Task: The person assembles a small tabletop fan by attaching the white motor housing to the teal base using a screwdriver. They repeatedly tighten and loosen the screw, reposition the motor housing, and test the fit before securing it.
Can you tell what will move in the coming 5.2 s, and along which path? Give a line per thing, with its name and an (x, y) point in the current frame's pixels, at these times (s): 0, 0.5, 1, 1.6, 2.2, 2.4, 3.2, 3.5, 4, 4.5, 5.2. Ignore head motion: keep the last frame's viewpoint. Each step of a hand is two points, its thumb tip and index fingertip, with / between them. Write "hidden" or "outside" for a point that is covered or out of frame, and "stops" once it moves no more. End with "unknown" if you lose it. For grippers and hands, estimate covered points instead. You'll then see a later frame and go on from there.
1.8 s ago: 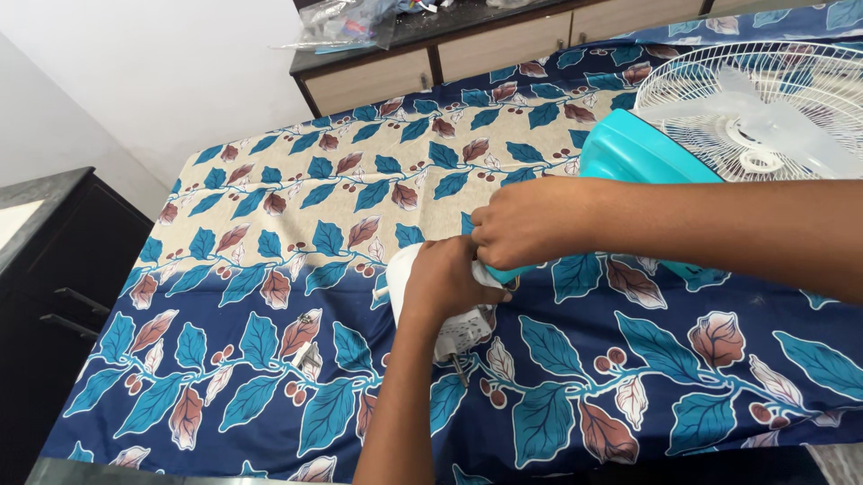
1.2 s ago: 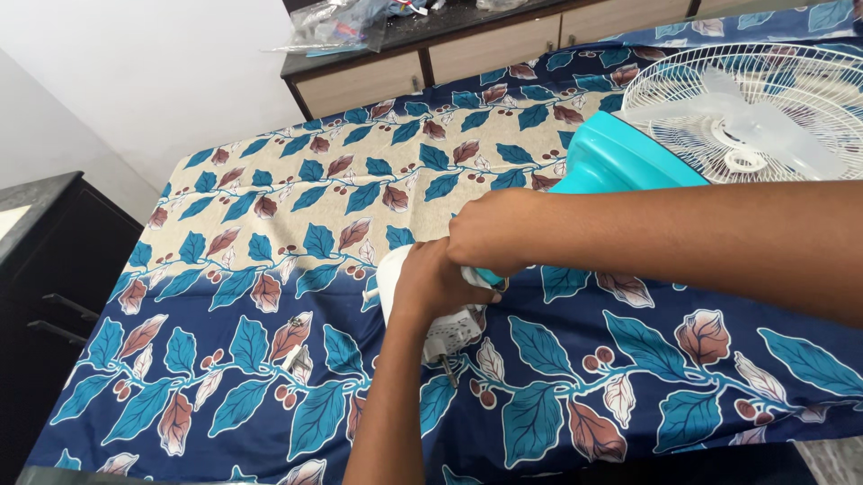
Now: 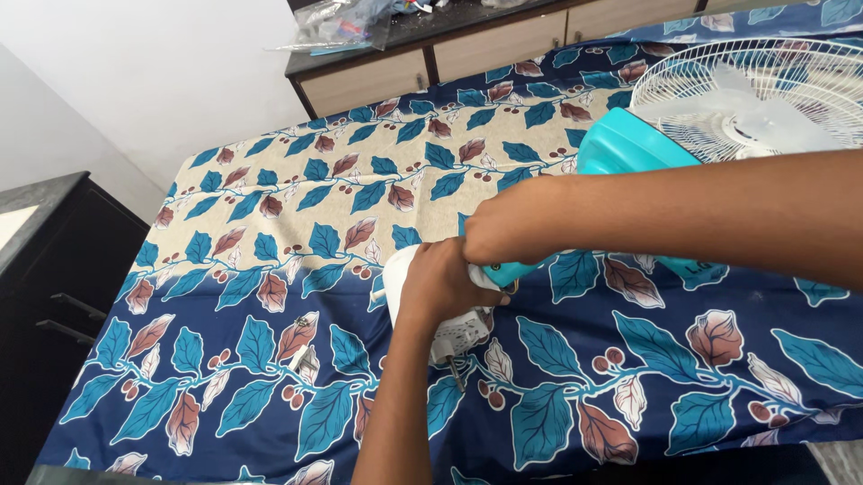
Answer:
teal table fan body with white motor housing: (591, 167) (582, 173) (576, 205) (572, 206) (557, 229) (558, 215) (555, 203) (563, 189) (556, 169) (517, 168) (524, 190)
green-handled screwdriver: hidden hidden hidden hidden hidden hidden (495, 197) (496, 179) (498, 146) (524, 170) (555, 200)
left hand: (500, 305)/(478, 266) (501, 305)/(480, 270) (500, 306)/(477, 270) (501, 304)/(484, 259) (429, 396)/(415, 280) (408, 379)/(421, 286) (417, 266)/(388, 219) (424, 226)/(404, 202) (418, 139)/(369, 94) (520, 53)/outside (566, 131)/outside
right hand: (515, 251)/(506, 249) (523, 257)/(513, 252) (509, 276)/(493, 262) (521, 279)/(513, 261) (554, 284)/(517, 229) (534, 252)/(493, 230) (528, 226)/(508, 221) (532, 205)/(510, 215) (518, 199)/(511, 205) (495, 172)/(475, 155) (524, 224)/(530, 173)

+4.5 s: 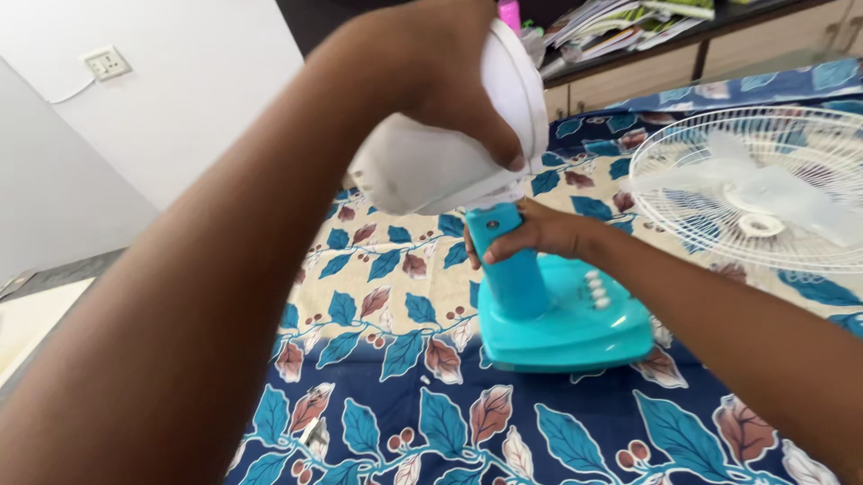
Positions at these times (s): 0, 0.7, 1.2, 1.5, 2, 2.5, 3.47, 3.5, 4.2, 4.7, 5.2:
teal table fan body with white motor housing: (510, 263) (521, 278) (526, 284) (528, 286) (522, 288) (520, 298) (532, 294) (531, 295) (557, 290) (522, 277) (584, 273)
green-handled screwdriver: (523, 254) (559, 280) (571, 295) (591, 321) hidden hidden (639, 278) (639, 278) (639, 275) hidden hidden
small white thumb screw: (310, 430) hidden hidden hidden hidden hidden (623, 269) (625, 269) (627, 271) (630, 255) hidden
left hand: (500, 166)/(476, 43) (550, 235)/(564, 104) (585, 242)/(628, 125) (586, 238)/(635, 114) (586, 239)/(637, 113) (617, 222)/(678, 80) (581, 268)/(669, 145) (581, 267)/(670, 147) (583, 310)/(536, 272) (539, 251)/(487, 242) (610, 224)/(583, 189)
right hand: (490, 263)/(471, 245) (528, 307)/(532, 253) (548, 302)/(544, 291) (557, 310)/(582, 325) (412, 394)/(414, 388) (310, 451)/(298, 438) (611, 272)/(604, 270) (614, 270)/(608, 269) (618, 272)/(610, 272) (636, 260)/(620, 245) (635, 274)/(621, 257)

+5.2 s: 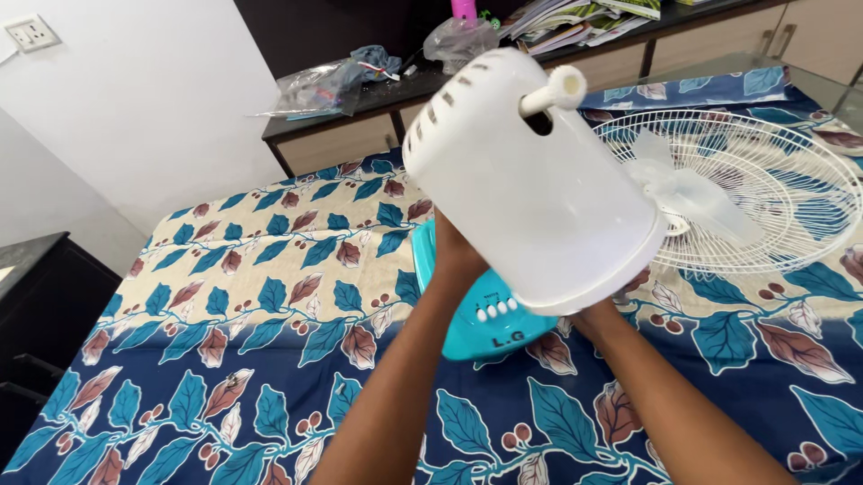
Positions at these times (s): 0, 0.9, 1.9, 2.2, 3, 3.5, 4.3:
teal table fan body with white motor housing: (492, 263) (488, 210) (460, 208) (460, 210) (436, 200) (468, 220) (493, 238)
green-handled screwdriver: hidden (547, 261) (563, 254) (560, 257) (591, 225) (618, 197) (610, 170)
left hand: (518, 216)/(494, 181) (489, 231)/(524, 180) (495, 232)/(488, 227) (495, 231)/(486, 225) (478, 195)/(471, 204) (495, 195)/(494, 204) (506, 220)/(512, 223)
right hand: (558, 267)/(550, 250) (539, 259)/(531, 258) (547, 244)/(540, 239) (544, 247)/(536, 247) (541, 238)/(542, 245) (560, 214)/(569, 191) (558, 203)/(583, 197)

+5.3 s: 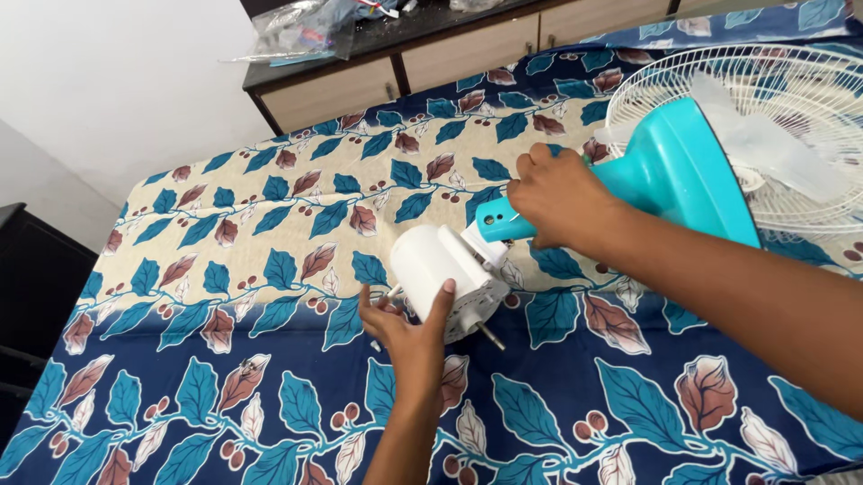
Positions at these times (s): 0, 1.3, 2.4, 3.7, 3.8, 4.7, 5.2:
teal table fan body with white motor housing: (573, 195) (569, 225) (555, 222) (573, 200) (575, 201) (565, 216) (561, 228)
green-handled screwdriver: hidden hidden (577, 259) hidden hidden (538, 250) (580, 266)
small white thumb screw: hidden (541, 286) (579, 302) stops
left hand: (449, 287)/(368, 286) (520, 299)/(501, 254) (519, 291)/(495, 233) (522, 295)/(501, 261) (524, 294)/(502, 265) (521, 298)/(492, 267) (500, 290)/(490, 264)
right hand: (545, 242)/(531, 196) (552, 299)/(543, 276) (557, 279)/(561, 256) (516, 270)/(495, 252) (514, 269)/(496, 254) (526, 263)/(523, 238) (499, 317)/(494, 300)

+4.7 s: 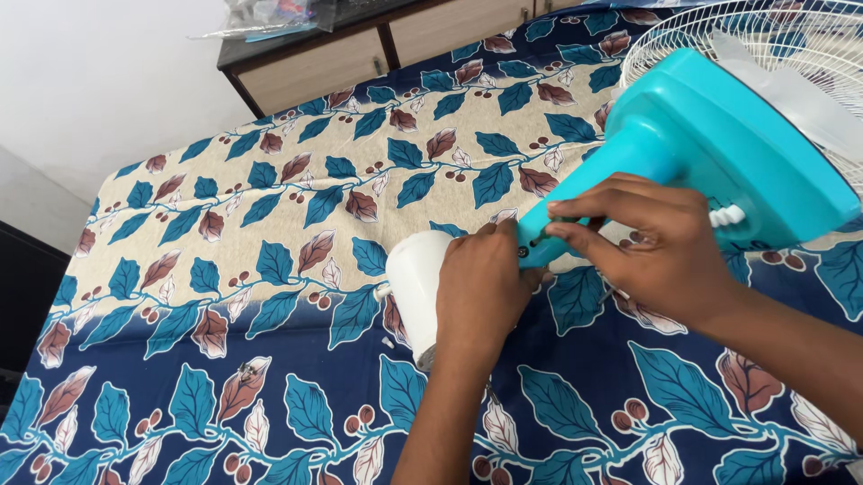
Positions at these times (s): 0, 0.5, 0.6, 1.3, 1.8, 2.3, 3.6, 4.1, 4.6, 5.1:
teal table fan body with white motor housing: (593, 186) (589, 200) (590, 190) (582, 198) (584, 191) (578, 186) (590, 206) (591, 199) (591, 201) (591, 191)
green-handled screwdriver: (573, 225) (615, 242) (622, 245) (663, 261) (583, 224) (547, 232) (537, 266) (568, 257) (585, 246) (567, 230)
left hand: (545, 281)/(511, 248) (521, 272)/(509, 245) (538, 269)/(511, 245) (548, 278)/(513, 244) (549, 278)/(512, 244) (545, 276)/(512, 247) (529, 272)/(513, 250) (546, 278)/(514, 248) stops
right hand: (559, 241)/(555, 212) (531, 305)/(526, 286) (553, 261)/(551, 249) (699, 303)/(681, 282) (620, 247)/(603, 215) (587, 254)/(560, 220) (549, 317)/(539, 301) (568, 273)/(563, 244) (586, 255)/(580, 230) (579, 265)/(532, 238)

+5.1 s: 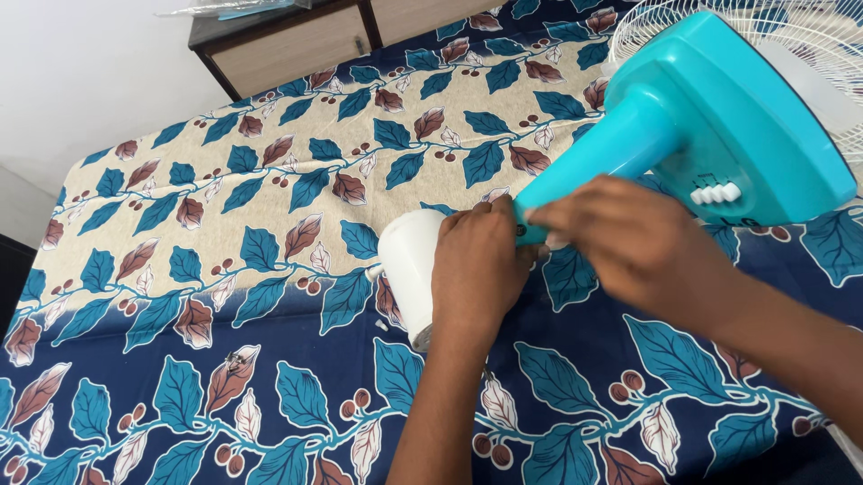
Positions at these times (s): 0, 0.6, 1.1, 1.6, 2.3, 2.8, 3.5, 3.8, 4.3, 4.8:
teal table fan body with white motor housing: (587, 167) (594, 146) (585, 145) (586, 168) (585, 173) (578, 173) (579, 164) (588, 146) (592, 141) (591, 148)
green-handled screwdriver: (566, 205) (546, 189) (540, 203) (555, 237) (675, 239) (645, 227) (592, 206) hidden hidden hidden
small white thumb screw: (610, 258) (610, 258) (610, 258) (610, 258) (610, 258) (603, 255) (562, 207) (534, 211) (521, 216) hidden
left hand: (542, 256)/(506, 227) (539, 254)/(507, 229) (533, 250)/(510, 230) (523, 248)/(507, 231) (545, 260)/(507, 210) (542, 258)/(503, 207) (541, 259)/(507, 221) (539, 254)/(507, 224) (536, 250)/(509, 221) (537, 256)/(489, 168)
right hand: (578, 240)/(531, 213) (553, 182)/(540, 173) (534, 212)/(516, 189) (532, 267)/(515, 242) (684, 262)/(688, 249) (595, 278)/(596, 248) (568, 232)/(561, 205) (548, 227)/(534, 206) (573, 218)/(523, 216) (573, 232)/(520, 209)

